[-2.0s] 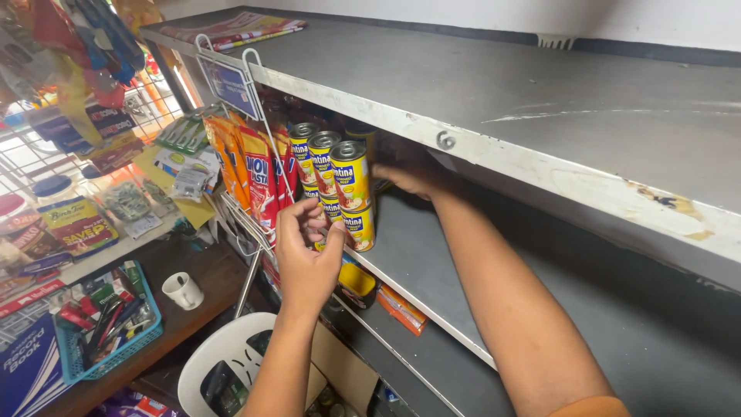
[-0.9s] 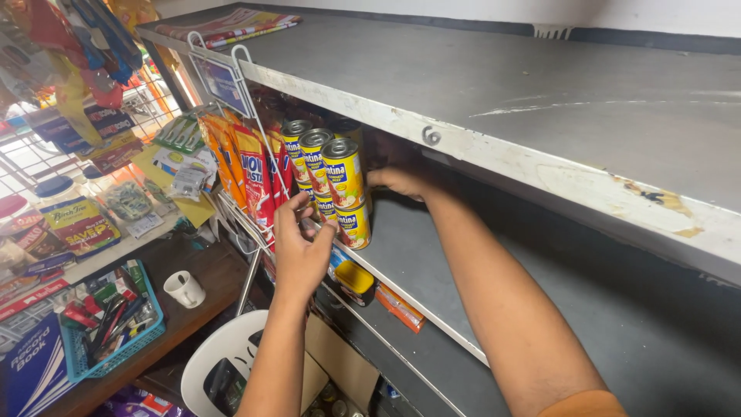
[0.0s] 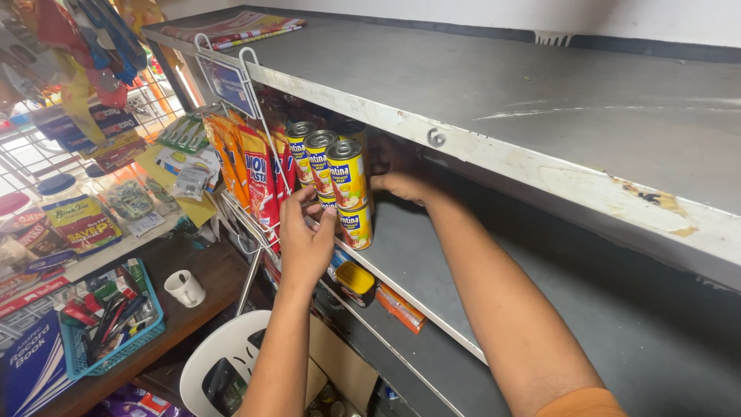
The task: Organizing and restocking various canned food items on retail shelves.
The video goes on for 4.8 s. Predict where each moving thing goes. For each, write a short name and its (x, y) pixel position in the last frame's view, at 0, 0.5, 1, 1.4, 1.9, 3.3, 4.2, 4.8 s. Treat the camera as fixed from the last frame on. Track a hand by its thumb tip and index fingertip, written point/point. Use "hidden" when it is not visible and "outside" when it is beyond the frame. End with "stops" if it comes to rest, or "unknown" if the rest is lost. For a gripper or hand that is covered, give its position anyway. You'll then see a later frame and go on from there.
left hand: (330, 210)/(310, 189) (330, 210)/(311, 189) (333, 214)/(314, 192) (333, 224)/(309, 200) (421, 257)/(407, 220) unknown
right hand: (367, 186)/(363, 149) (370, 189)/(362, 154) (370, 189)/(359, 163) (380, 193)/(369, 161) (437, 259)/(445, 216) unknown

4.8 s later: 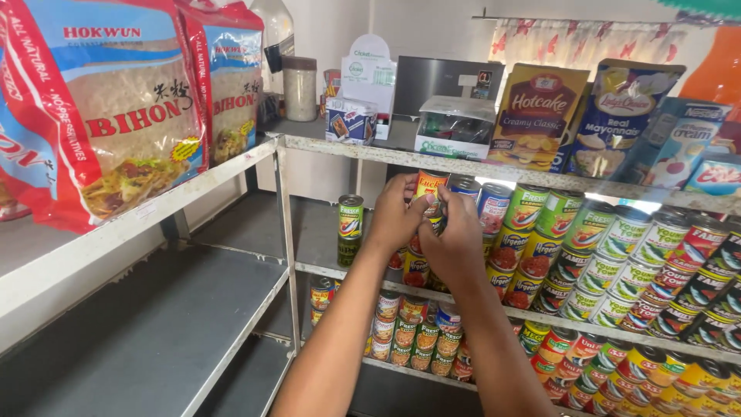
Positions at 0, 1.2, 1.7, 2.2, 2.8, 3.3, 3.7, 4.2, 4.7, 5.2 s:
orange Lucky 7 can: (430, 189) (324, 238) (326, 246) (326, 246) (326, 246) (326, 246) (326, 246) (326, 246) (326, 246) hidden
yellow Argentina corned beef can: (397, 259) (397, 259) (397, 259) (396, 240) (385, 257) (378, 287) (342, 308) (252, 389) outside hidden
left hand: (430, 196)/(419, 178) (319, 247)/(311, 231) (331, 260)/(304, 230) (400, 250)/(388, 214) (386, 259)/(373, 226) (374, 280)/(369, 252) (336, 302)/(328, 270) (237, 388)/(219, 355) outside unknown
right hand: (427, 220)/(441, 188) (334, 273)/(326, 243) (353, 285)/(343, 263) (422, 251)/(427, 238) (401, 276)/(405, 268) (398, 272)/(370, 267) (362, 289)/(335, 284) (275, 350)/(231, 358) outside unknown

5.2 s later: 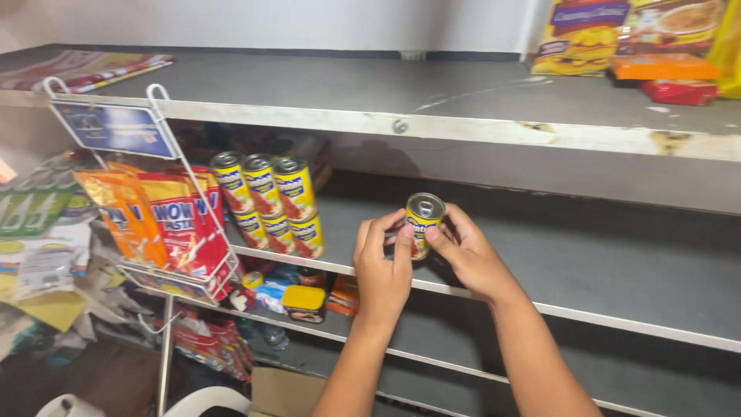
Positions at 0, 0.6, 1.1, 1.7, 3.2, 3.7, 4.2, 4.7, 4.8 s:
yellow Argentina corned beef can: (421, 225) (354, 206) (336, 203) (329, 203) (327, 203) (322, 210) stops
left hand: (410, 226)/(403, 213) (376, 239)/(363, 223) (387, 243)/(360, 218) (388, 244)/(360, 221) (335, 243)/(301, 231) (355, 235)/(323, 223) (389, 230)/(384, 207) (479, 245)/(483, 216) (523, 254)/(529, 224)
right hand: (432, 226)/(422, 210) (360, 208)/(353, 196) (342, 214)/(333, 198) (330, 213)/(322, 198) (329, 212)/(326, 199) (364, 205)/(356, 176) (402, 224)/(396, 187) (488, 256)/(502, 218) (534, 268)/(551, 232)

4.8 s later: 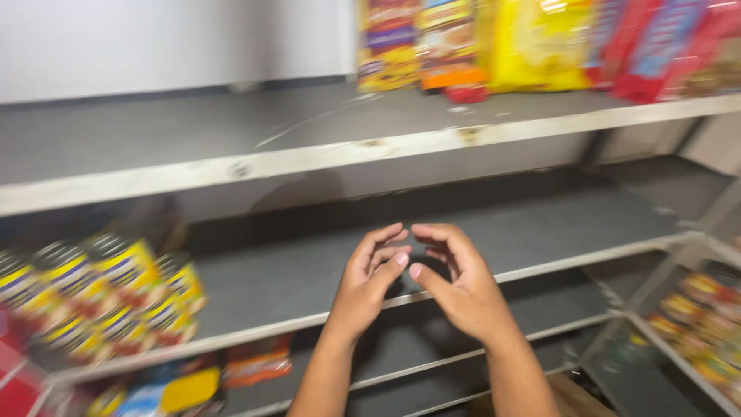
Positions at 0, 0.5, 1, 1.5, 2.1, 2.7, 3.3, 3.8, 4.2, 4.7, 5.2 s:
yellow Argentina corned beef can: hidden outside outside outside outside (699, 230) (466, 239) (269, 263) (175, 239) (150, 238) (142, 242)
left hand: (403, 258)/(399, 228) (696, 289)/(701, 260) outside outside outside (690, 239)/(687, 217) (456, 252)/(446, 225) (271, 294)/(245, 277) (177, 323)/(124, 327) (170, 310)/(110, 321) (159, 304)/(106, 310)
right hand: (415, 268)/(418, 231) outside outside outside outside (717, 242)/(702, 222) (471, 254)/(454, 228) (280, 280)/(266, 251) (186, 250)/(179, 218) (157, 251)/(151, 222) (150, 253)/(142, 220)

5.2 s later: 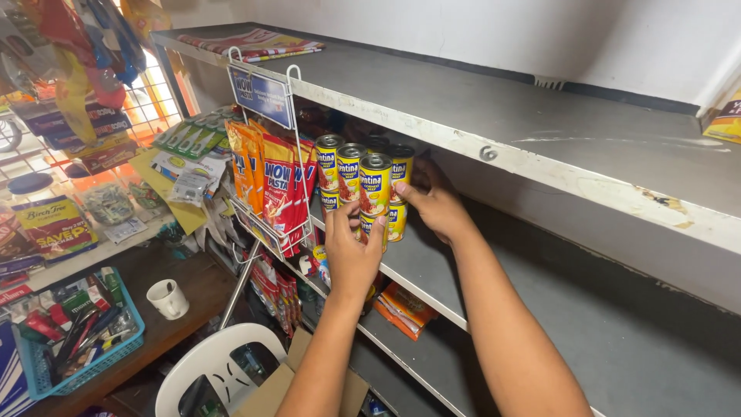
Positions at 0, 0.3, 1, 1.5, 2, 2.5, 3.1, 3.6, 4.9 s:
left hand: (381, 220)/(357, 202) (384, 221)/(357, 200) (382, 221)/(355, 201) (385, 223)/(356, 204) (384, 223)/(357, 204) (384, 230)/(348, 210) (475, 267)/(467, 243) outside unknown
right hand: (398, 184)/(409, 160) (399, 197)/(409, 163) (396, 210)/(408, 169) (396, 211)/(405, 177) (396, 210)/(404, 177) (396, 214)/(409, 181) (490, 286)/(509, 249) outside unknown

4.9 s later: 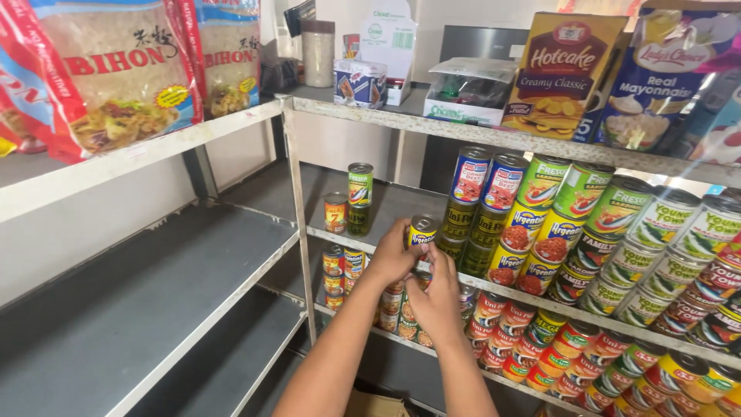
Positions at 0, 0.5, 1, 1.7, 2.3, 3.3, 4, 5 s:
yellow Argentina corned beef can: (423, 235) (369, 253) (210, 322) outside hidden hidden hidden hidden
left hand: (424, 248)/(415, 225) (372, 258)/(369, 236) (229, 313)/(220, 285) outside unknown
right hand: (409, 275)/(431, 241) (378, 268)/(382, 239) (252, 319)/(244, 291) outside outside unknown

